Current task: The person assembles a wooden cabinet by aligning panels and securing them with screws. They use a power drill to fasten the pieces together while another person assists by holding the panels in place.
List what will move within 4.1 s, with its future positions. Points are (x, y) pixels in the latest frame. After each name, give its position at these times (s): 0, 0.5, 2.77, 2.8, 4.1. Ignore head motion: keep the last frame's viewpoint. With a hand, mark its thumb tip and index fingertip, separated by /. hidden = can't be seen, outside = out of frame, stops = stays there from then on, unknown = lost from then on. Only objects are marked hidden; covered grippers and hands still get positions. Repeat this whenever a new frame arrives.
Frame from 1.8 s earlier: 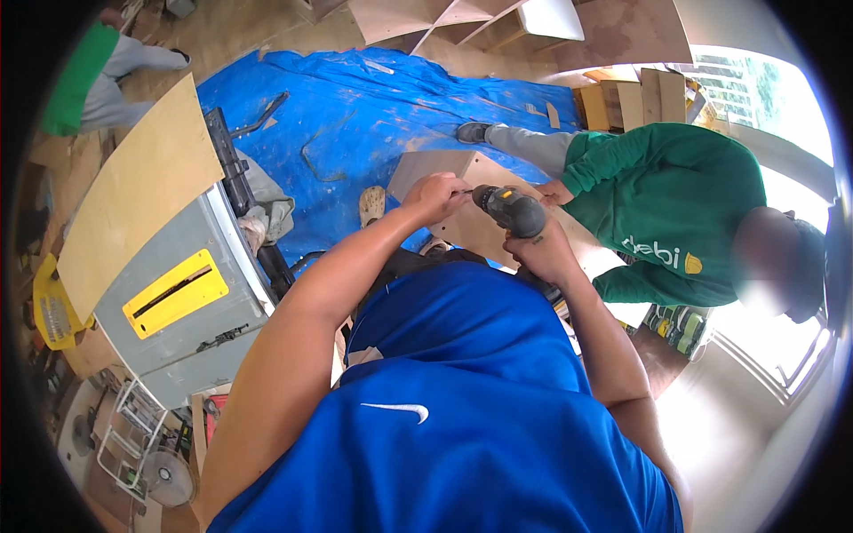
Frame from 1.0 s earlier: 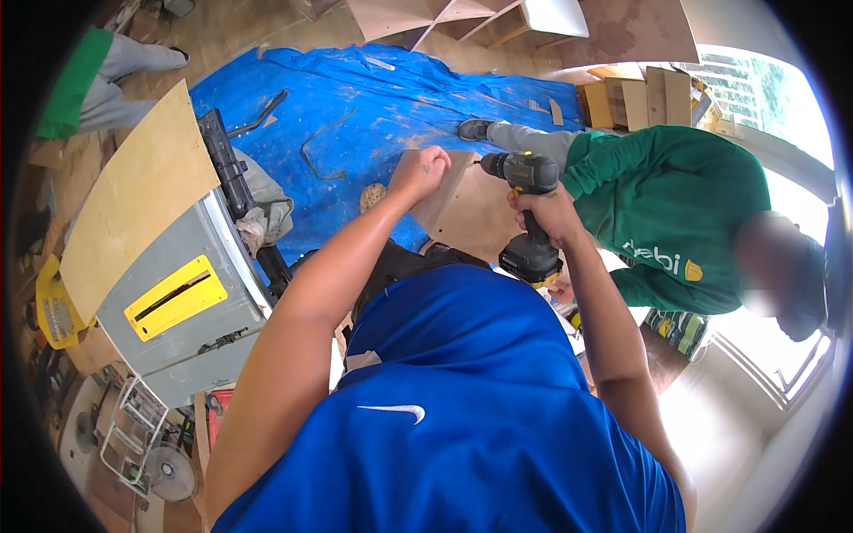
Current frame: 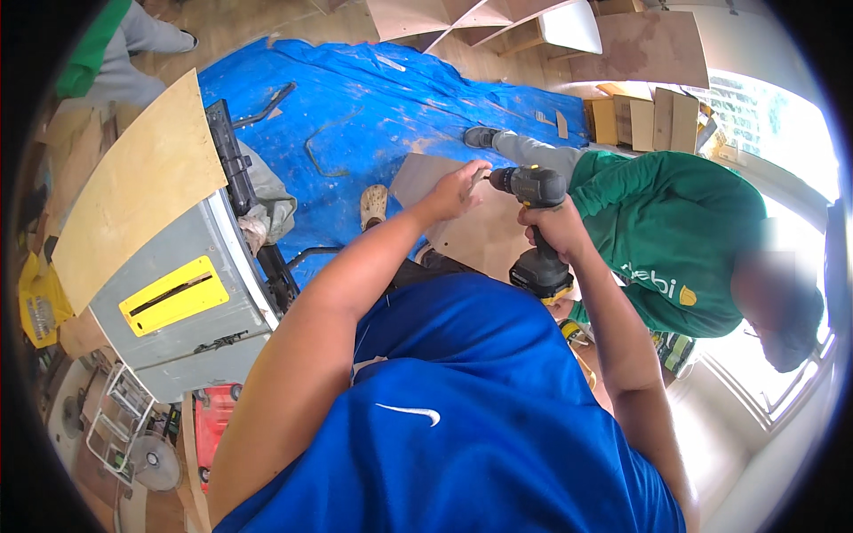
black and yellow cordless drill: (538, 211) (535, 215) (550, 239) (552, 243) (494, 271)
left hand: (483, 199)/(490, 167) (482, 199)/(491, 167) (489, 172)/(487, 165) (485, 169)/(481, 163) (415, 233)/(420, 233)
right hand: (521, 217)/(523, 207) (518, 221)/(520, 211) (535, 248)/(538, 239) (537, 253)/(539, 244) (481, 286)/(480, 270)

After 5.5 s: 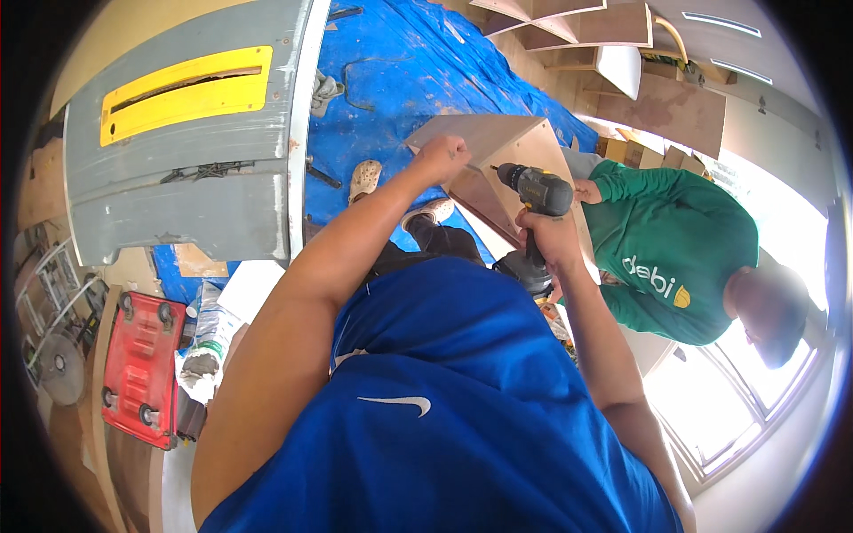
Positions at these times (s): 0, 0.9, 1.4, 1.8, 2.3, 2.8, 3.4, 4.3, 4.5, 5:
black and yellow cordless drill: (537, 209) (543, 211) (547, 213) (545, 205) (556, 195) (561, 199) (559, 206) (452, 184) (287, 214) (95, 239)
left hand: (467, 153)/(461, 156) (486, 175)/(497, 165) (495, 173)/(501, 166) (495, 171)/(498, 163) (500, 163)/(499, 157) (517, 160)/(514, 152) (342, 134)/(336, 143) (341, 229)/(347, 185) (229, 227)/(286, 175) (44, 277)/(58, 249)
right hand: (522, 217)/(522, 212) (529, 224)/(529, 220) (531, 228)/(531, 216) (533, 228)/(536, 213) (549, 231)/(552, 214) (554, 232)/(557, 217) (550, 240)/(553, 228) (447, 248)/(460, 167) (343, 269)/(252, 233) (462, 242)/(460, 214)

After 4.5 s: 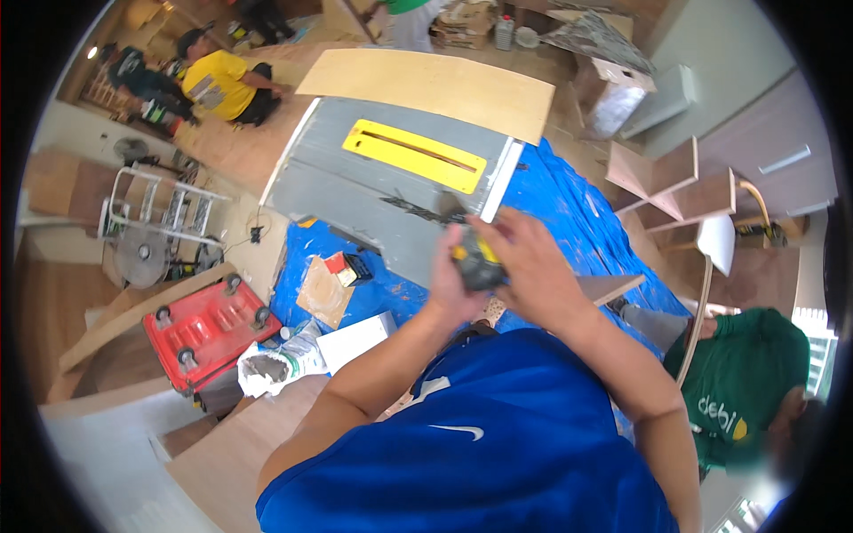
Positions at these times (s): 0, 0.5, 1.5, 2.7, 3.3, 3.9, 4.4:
black and yellow cordless drill: (473, 253) (312, 193) (311, 178) (334, 189) stops
white cloth rag: hidden hidden (560, 464) outside outside hidden hidden
left hand: (452, 228)/(490, 224) (266, 166)/(286, 167) (249, 150)/(229, 166) unknown
right hand: (506, 279)/(486, 220) (568, 325)/(572, 309) (568, 454)/(561, 453) outside outside/(662, 530) unknown

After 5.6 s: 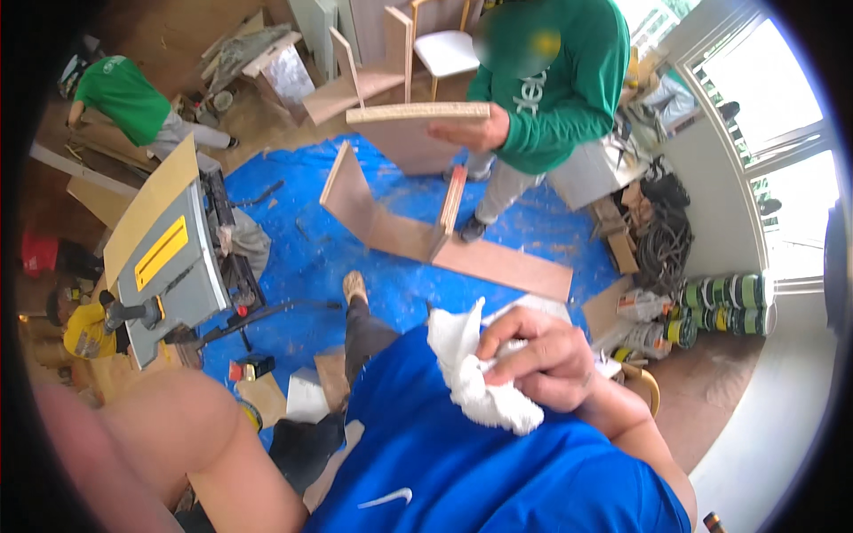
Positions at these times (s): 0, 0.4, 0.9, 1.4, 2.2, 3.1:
white cloth rag: (473, 373) (457, 294) (337, 238) (312, 145) (367, 135) (302, 15)
long plywood panel: (416, 136) (416, 136) (416, 136) (375, 96) (382, 93) (383, 39)
yellow pencil: hidden hidden hidden hidden (506, 155) (455, 194)
left hand: (249, 423)/(169, 379) (459, 335)/(452, 242) (330, 214)/(339, 203) (326, 150)/(324, 121) (372, 135)/(373, 116) (308, 6)/outside
right hand: (514, 386)/(484, 385) (484, 322)/(477, 289) unknown

